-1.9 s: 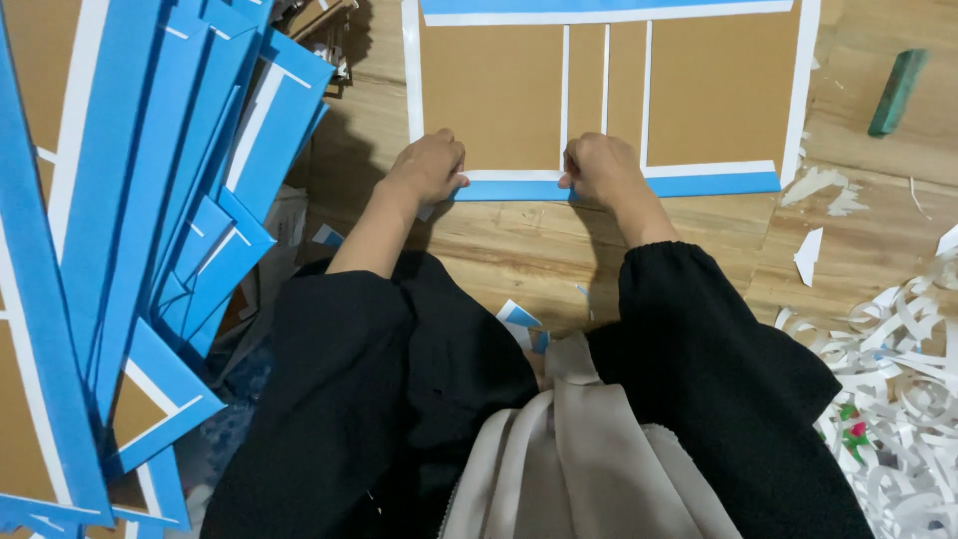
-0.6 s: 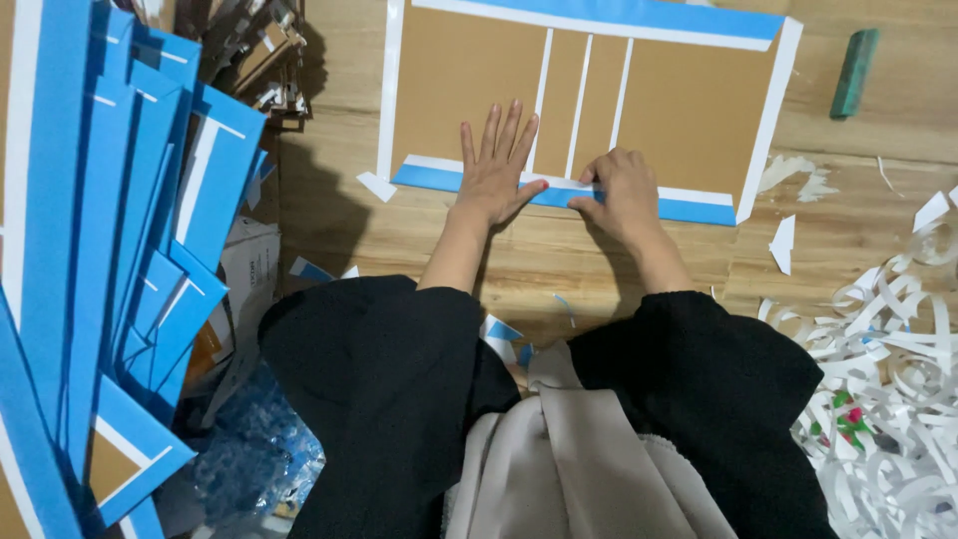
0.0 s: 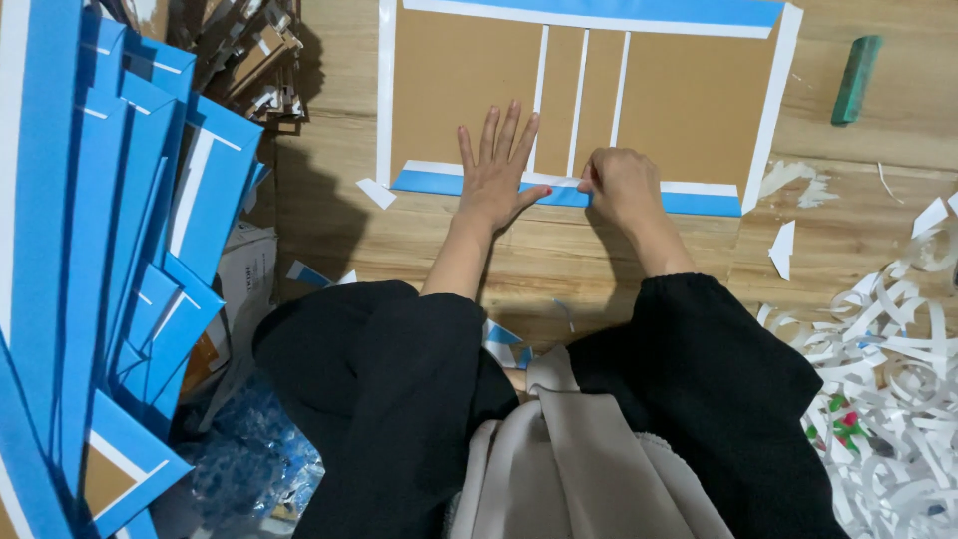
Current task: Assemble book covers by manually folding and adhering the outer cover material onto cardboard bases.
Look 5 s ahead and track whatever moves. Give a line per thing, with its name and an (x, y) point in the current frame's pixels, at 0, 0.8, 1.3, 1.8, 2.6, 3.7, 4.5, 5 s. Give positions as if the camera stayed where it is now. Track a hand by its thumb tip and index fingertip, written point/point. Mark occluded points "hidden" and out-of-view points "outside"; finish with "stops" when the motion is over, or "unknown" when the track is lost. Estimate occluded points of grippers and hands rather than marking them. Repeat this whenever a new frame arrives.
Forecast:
cardboard book cover with blue paper edges: (579, 99) (580, 89) (577, 87) (582, 90) (585, 86) (581, 83) (579, 78) (579, 89)
left hand: (553, 184)/(537, 117) (568, 177)/(539, 105) (564, 159)/(543, 102) (558, 142)/(547, 85) (549, 74)/(539, 44) (610, 105)/(595, 61) (616, 142)/(626, 87) (578, 106)/(592, 72)
right hand: (589, 186)/(594, 183) (592, 170)/(592, 171) (591, 166)/(589, 169) (593, 169)/(590, 164) (591, 179)/(595, 166) (616, 177)/(636, 176) (626, 162)/(651, 149) (548, 225)/(591, 172)

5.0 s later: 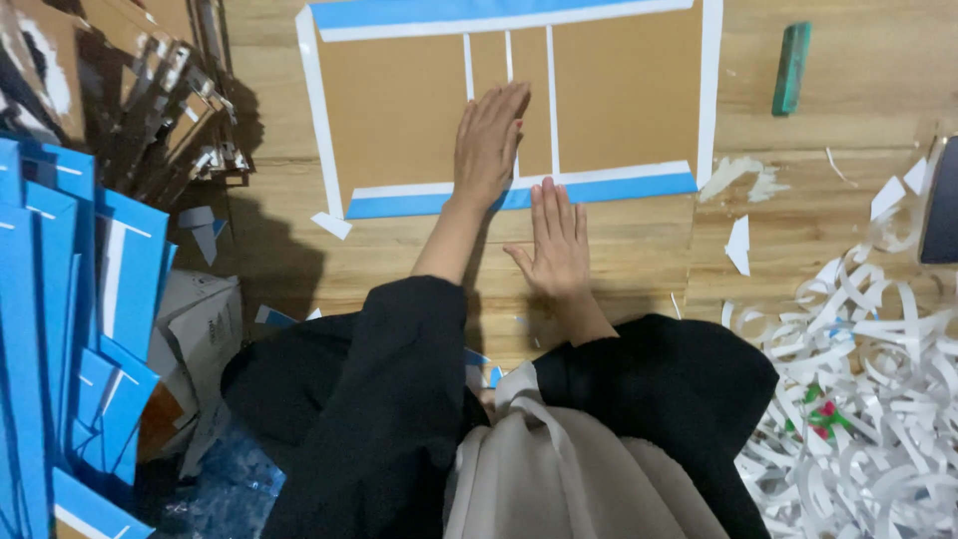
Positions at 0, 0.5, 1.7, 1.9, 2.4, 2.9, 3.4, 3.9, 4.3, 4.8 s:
cardboard book cover with blue paper edges: (512, 102) (515, 95) (507, 91) (509, 88) (500, 108) (495, 130) (497, 121) (490, 129) (495, 128) (492, 139)
left hand: (513, 120)/(522, 84) (490, 168)/(473, 120) (464, 160)/(464, 118) (466, 161)/(464, 118) (463, 202)/(444, 151) (433, 228)/(403, 180) (512, 204)/(512, 159) (514, 209)/(506, 164) (514, 210)/(507, 165) (391, 224)/(357, 198)
right hand: (502, 238)/(536, 182) (487, 240)/(515, 180) (446, 255)/(479, 197) (449, 244)/(473, 184) (459, 265)/(479, 201) (533, 263)/(560, 207) (511, 245)/(553, 184) (578, 237)/(629, 180) (623, 214)/(680, 165) (619, 234)/(678, 190)

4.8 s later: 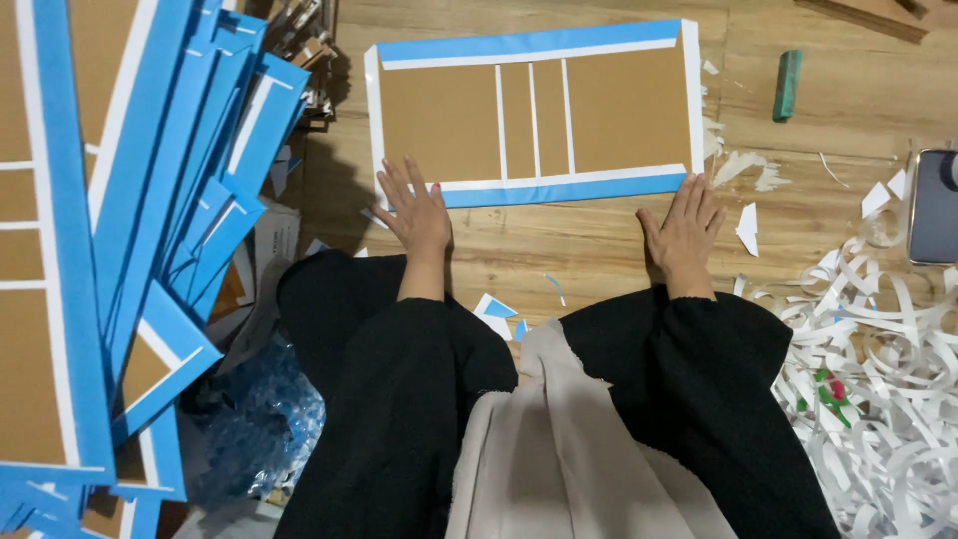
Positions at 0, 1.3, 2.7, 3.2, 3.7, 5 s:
cardboard book cover with blue paper edges: (534, 117) (525, 126) (527, 133) (526, 137) (526, 137) (515, 147)
left hand: (437, 184)/(411, 159) (499, 234)/(492, 197) (500, 238)/(491, 209) (462, 233)/(455, 207) (410, 238)/(383, 218) (552, 252)/(551, 206)
right hand: (635, 210)/(687, 177) (507, 254)/(532, 204) (515, 255)/(532, 209) (540, 250)/(577, 208) (605, 236)/(662, 211) (618, 205)/(609, 216)

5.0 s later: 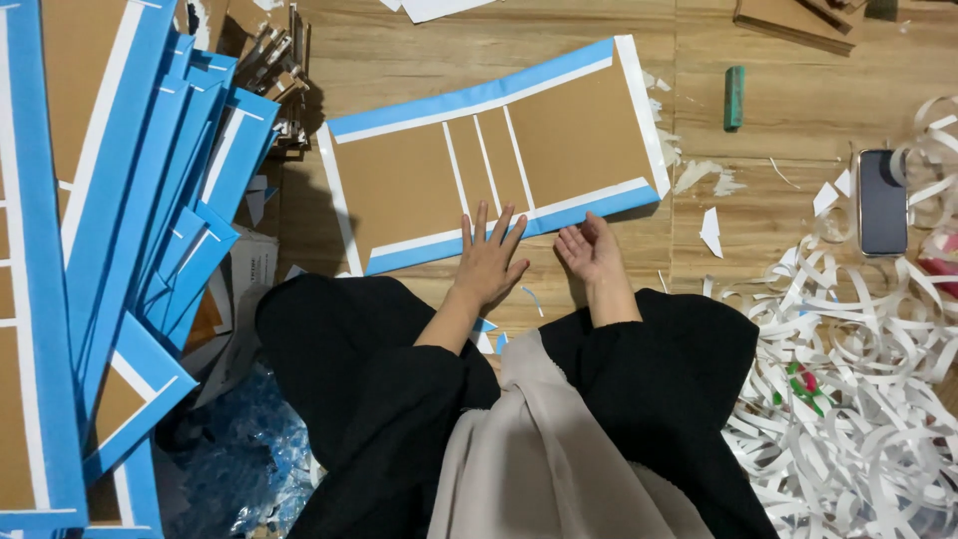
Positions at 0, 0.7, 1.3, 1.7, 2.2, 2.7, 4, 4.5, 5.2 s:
cardboard book cover with blue paper edges: (488, 162) (531, 178) (562, 66) (567, 102) (557, 113) (531, 126) (492, 144) (490, 143) (507, 65)
left hand: (529, 261)/(526, 217) (480, 251)/(487, 252) (462, 51)/(442, 72) (513, 232)/(507, 228) (491, 241)/(487, 237) (486, 233)/(475, 223) (431, 173)/(426, 164) (416, 133)/(418, 130) (445, 82)/(422, 54)
right hand: (590, 213)/(583, 224) (674, 238)/(667, 250) (611, 245)/(610, 250) (511, 254)/(506, 260) (567, 256)/(573, 256) (570, 264)/(583, 257) (567, 267)/(573, 263) (564, 264)/(571, 256) (547, 219)/(554, 216)

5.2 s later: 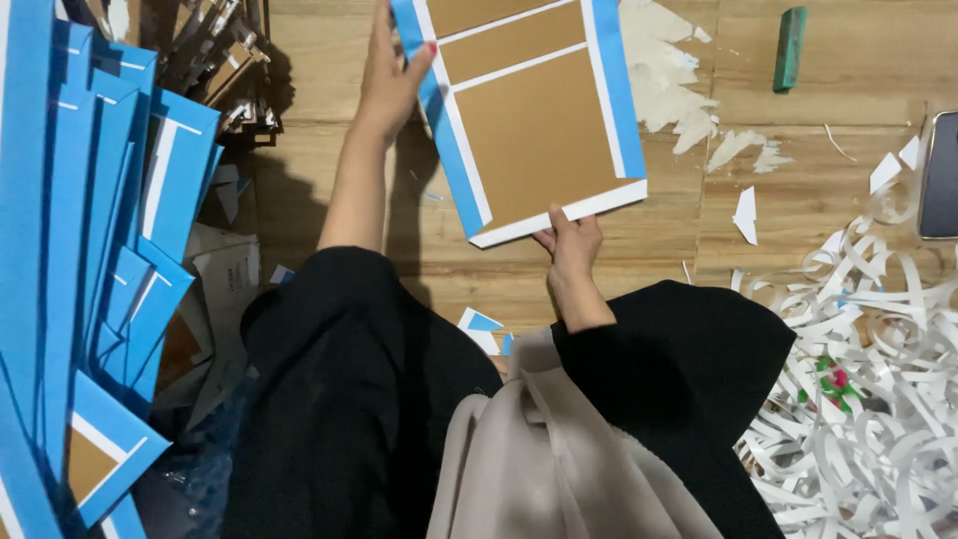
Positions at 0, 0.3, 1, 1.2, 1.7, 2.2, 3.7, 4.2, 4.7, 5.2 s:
cardboard book cover with blue paper edges: (506, 27) (511, 43) (508, 42) (505, 41) (503, 48) (504, 53) (505, 63) (502, 66) (502, 58) (501, 56)
left hand: (430, 53)/(401, 16) (460, 203)/(456, 209) (465, 224)/(462, 218) (465, 226)/(463, 221) (464, 226)/(462, 220) (463, 229)/(463, 222) (448, 208)/(458, 220) (455, 241)/(437, 211) (500, 220)/(505, 208) (513, 226)/(506, 199)
right hand: (555, 210)/(563, 205) (549, 209)/(559, 205) (477, 230)/(482, 232) (478, 227)/(480, 230) (476, 233)/(481, 228) (473, 230)/(478, 235) (909, 413)/(925, 433) (549, 235)/(545, 215) (554, 226)/(549, 215) (552, 220)/(552, 196)

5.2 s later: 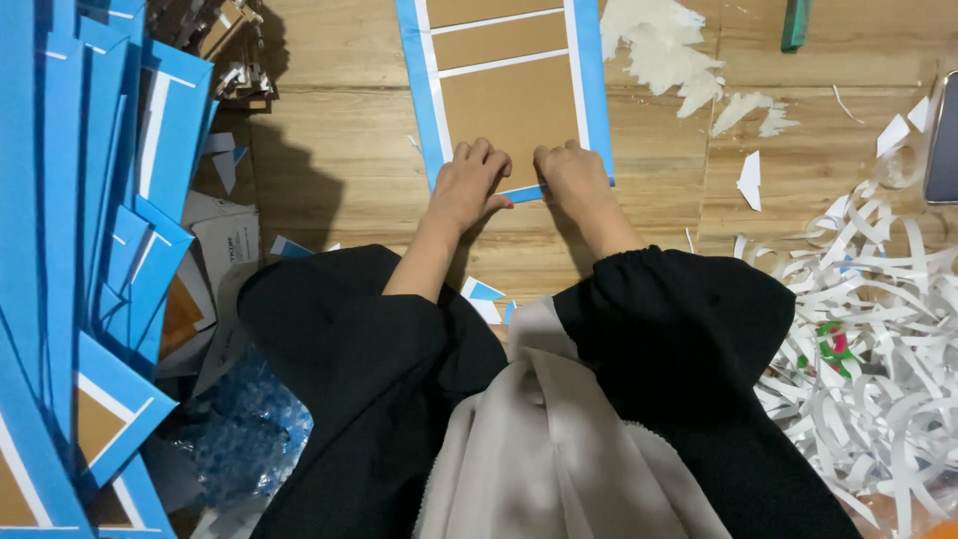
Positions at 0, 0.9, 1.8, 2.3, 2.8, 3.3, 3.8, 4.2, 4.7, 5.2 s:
cardboard book cover with blue paper edges: (497, 27) (491, 14) (487, 16) (487, 16) (483, 14) (477, 15) (487, 14) (489, 7) (544, 131) (581, 157)
green stick-shaped creasing tool: (796, 18) (796, 18) (591, 165) (551, 191) (431, 202) (463, 222) (679, 201) (732, 266) (732, 266) hidden
left hand: (510, 203)/(503, 175) (516, 193)/(501, 172) (512, 183)/(502, 170) (512, 176)/(505, 166) (529, 139)/(510, 148) (509, 111)/(500, 135) (438, 142)/(411, 127) (459, 135)/(448, 136) (471, 211)/(479, 209) (357, 215)/(379, 185)
right hand: (550, 197)/(550, 172) (716, 33)/outside (593, 195)/(592, 161) (556, 215)/(559, 180) (462, 245)/(468, 219) (488, 247)/(483, 217) (656, 190)/(671, 161) (601, 173)/(626, 152) (664, 240)/(683, 213) (750, 219)/(764, 197)

